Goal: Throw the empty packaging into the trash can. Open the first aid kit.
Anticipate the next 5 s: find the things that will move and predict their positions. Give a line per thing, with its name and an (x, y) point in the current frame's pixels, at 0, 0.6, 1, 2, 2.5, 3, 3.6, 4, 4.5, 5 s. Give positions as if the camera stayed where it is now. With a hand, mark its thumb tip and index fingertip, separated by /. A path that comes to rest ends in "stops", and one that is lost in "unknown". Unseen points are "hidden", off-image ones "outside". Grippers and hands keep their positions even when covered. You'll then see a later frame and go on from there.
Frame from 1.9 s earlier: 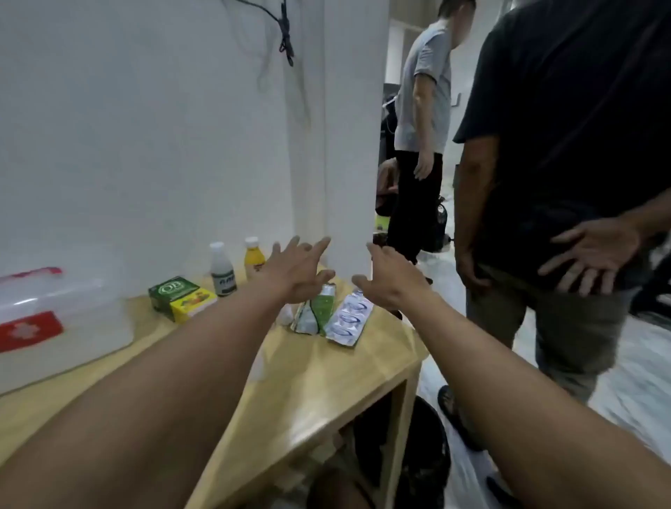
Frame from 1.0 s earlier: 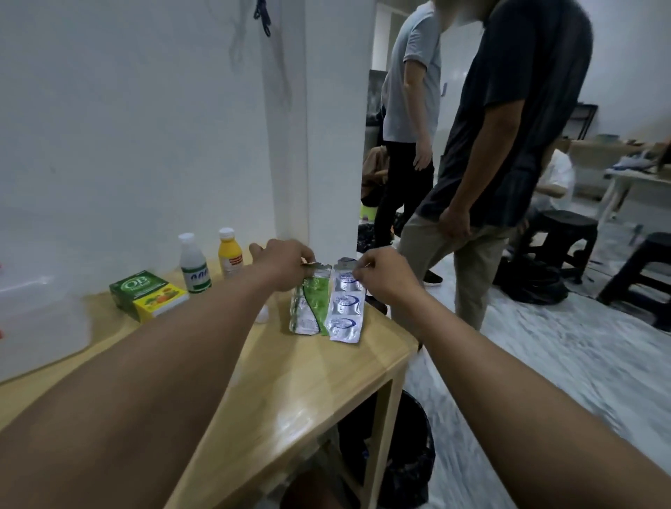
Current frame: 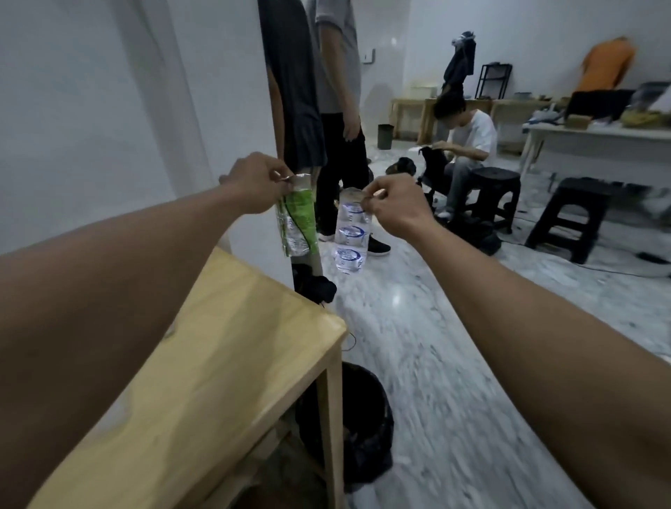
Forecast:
green and silver foil packet: (298, 217) (333, 280) (337, 301) hidden hidden hidden hidden hidden hidden hidden
silver blister pack with blue ovals: (351, 231) (363, 317) (352, 358) hidden hidden hidden hidden hidden hidden hidden
left hand: (296, 184)/(294, 180) (331, 259)/(329, 255) (337, 283)/(333, 277) (306, 245)/(297, 229) (94, 246)/(90, 222) outside outside outside outside outside
right hand: (365, 202)/(362, 203) (376, 298)/(371, 299) (370, 345)/(361, 343) (334, 252)/(340, 246) (176, 219)/(190, 192) outside outside outside outside outside

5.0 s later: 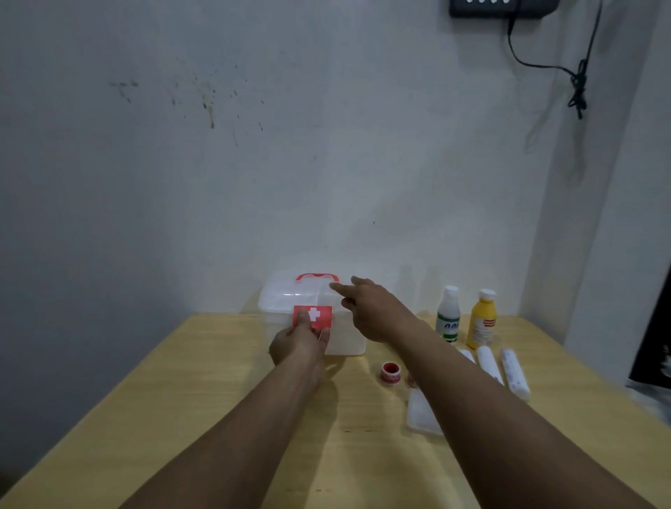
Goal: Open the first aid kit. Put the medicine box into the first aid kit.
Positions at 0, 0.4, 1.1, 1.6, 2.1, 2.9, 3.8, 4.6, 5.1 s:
green and yellow medicine box: (412, 339) (412, 339) (412, 339) (412, 339) (412, 339) (412, 339) (393, 328) (366, 290) (340, 313)
left hand: (306, 308)/(306, 327) (302, 299)/(300, 312) (298, 280)/(259, 285) (253, 266)/(253, 267) (267, 271)/(255, 247) (281, 278)/(264, 249) (326, 314)/(315, 290) (299, 312)/(292, 292) (293, 310)/(293, 294)
right hand: (352, 300)/(333, 277) (349, 300)/(343, 278) (351, 295)/(364, 274) (358, 244)/(374, 260) (358, 282)/(373, 244) (351, 284)/(361, 262) (403, 339)/(408, 327) (380, 270)/(382, 264) (346, 301)/(341, 289)

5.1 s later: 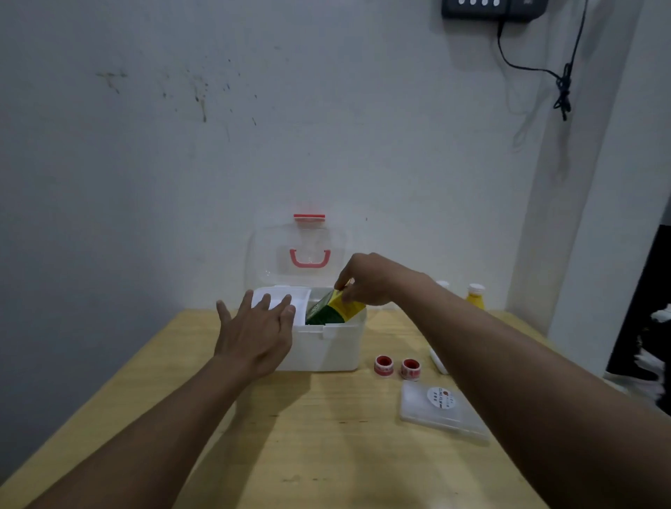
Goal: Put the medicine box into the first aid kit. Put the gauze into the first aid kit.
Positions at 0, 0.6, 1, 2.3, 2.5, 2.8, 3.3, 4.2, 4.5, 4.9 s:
green and yellow medicine box: (334, 307) (323, 319) (320, 318) stops
flat clear plastic case with round label: (442, 409) (442, 409) (442, 409) (442, 409) (442, 409) (442, 409) (442, 409) (440, 430) (418, 360) (373, 299)
left hand: (289, 304)/(288, 289) (281, 298)/(283, 285) (280, 305)/(283, 294) (279, 306)/(281, 296) (278, 305)/(281, 296) (279, 304)/(282, 295) (304, 311)/(301, 298) (315, 326)/(305, 298) (305, 317)/(299, 294) (289, 313)/(287, 294)
right hand: (340, 296)/(335, 284) (337, 306)/(342, 305) (336, 307)/(345, 310) (293, 272)/(310, 273) (292, 271)/(307, 273) (291, 264)/(308, 271) (346, 290)/(354, 279) (425, 422)/(412, 374) (408, 362)/(413, 335) (361, 293)/(375, 271)

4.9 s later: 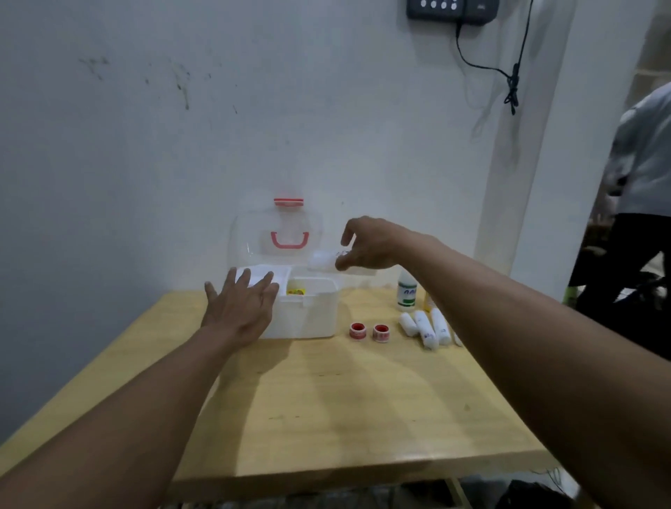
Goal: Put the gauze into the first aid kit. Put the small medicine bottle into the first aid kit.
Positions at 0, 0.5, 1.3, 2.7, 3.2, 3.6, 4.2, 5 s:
flat clear plastic case with round label: (343, 263) (317, 281) (315, 284) hidden hidden hidden hidden hidden
left hand: (271, 284)/(269, 269) (270, 285)/(269, 269) (265, 280)/(263, 265) (257, 280)/(256, 273) (257, 281)/(256, 274) (262, 276)/(262, 269) (310, 293)/(304, 273) (370, 335)/(362, 330)
right hand: (334, 263)/(347, 245) (315, 280)/(319, 268) (291, 263)/(306, 276) (264, 255)/(270, 257) (271, 249)/(277, 253) (282, 234)/(291, 249) (327, 247)/(336, 255) (374, 328)/(376, 309)

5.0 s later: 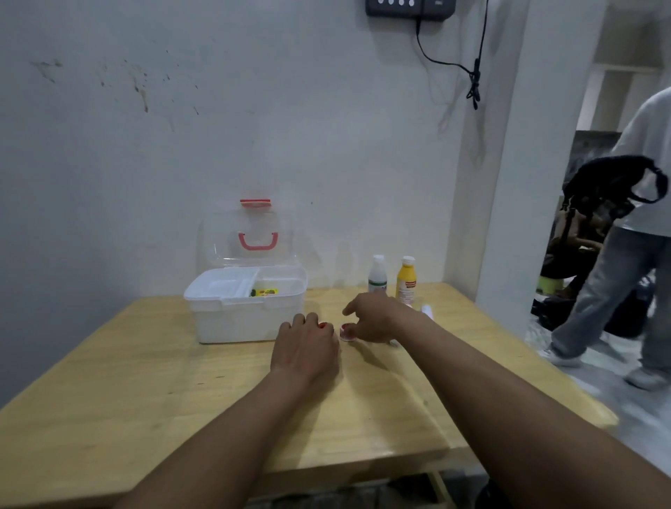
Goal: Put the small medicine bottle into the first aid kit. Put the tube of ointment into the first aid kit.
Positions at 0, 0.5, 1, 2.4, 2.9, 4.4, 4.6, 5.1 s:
small red and white tape roll: (323, 326) (321, 319) (320, 311) (219, 283) (219, 280) (209, 282) stops
small red and white tape roll: (347, 333) (354, 332) (349, 298) (236, 264) (228, 273) stops
left hand: (334, 334)/(328, 330) (335, 334)/(332, 335) (325, 312)/(317, 293) (220, 279)/(215, 273) (219, 277)/(211, 273) (322, 250)/(321, 240) (361, 274)/(359, 260) (373, 319)/(375, 306)
right hand: (340, 328)/(344, 309) (349, 334)/(352, 320) (341, 298)/(347, 292) (227, 264)/(239, 262) (222, 274)/(232, 271) (349, 253)/(349, 246) (382, 273)/(380, 263) (394, 310)/(399, 309)

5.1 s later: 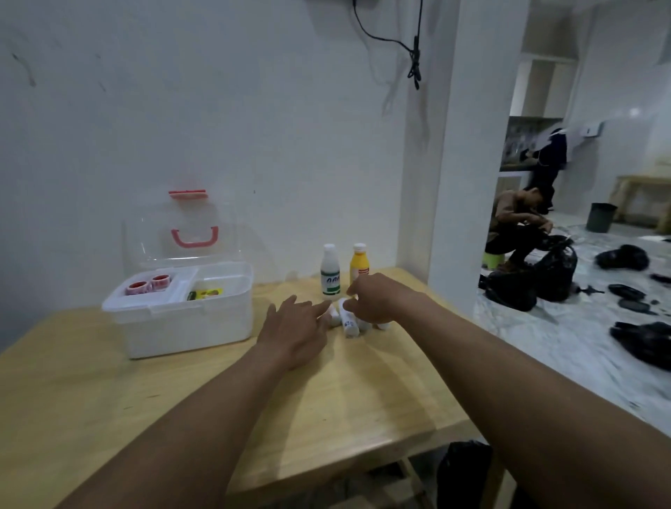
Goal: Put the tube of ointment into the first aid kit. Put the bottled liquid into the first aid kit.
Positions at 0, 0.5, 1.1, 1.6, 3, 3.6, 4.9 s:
short white gauze roll: (332, 316) (330, 317) (328, 309) (317, 302) (138, 288) (145, 298) (131, 299)
long white gauze roll: (349, 320) (346, 320) (345, 322) (346, 320) (178, 281) (174, 291) (176, 287)
left hand: (326, 312)/(328, 298) (320, 303)/(317, 317) (334, 301)/(315, 307) (311, 295)/(300, 291) (138, 285)/(135, 280) (131, 292)/(137, 288) (320, 246)/(311, 226)
right hand: (347, 301)/(353, 299) (343, 302)/(337, 300) (336, 305)/(333, 304) (333, 310)/(338, 301) (167, 267)/(183, 259) (178, 275)/(184, 278) (348, 248)/(348, 223)

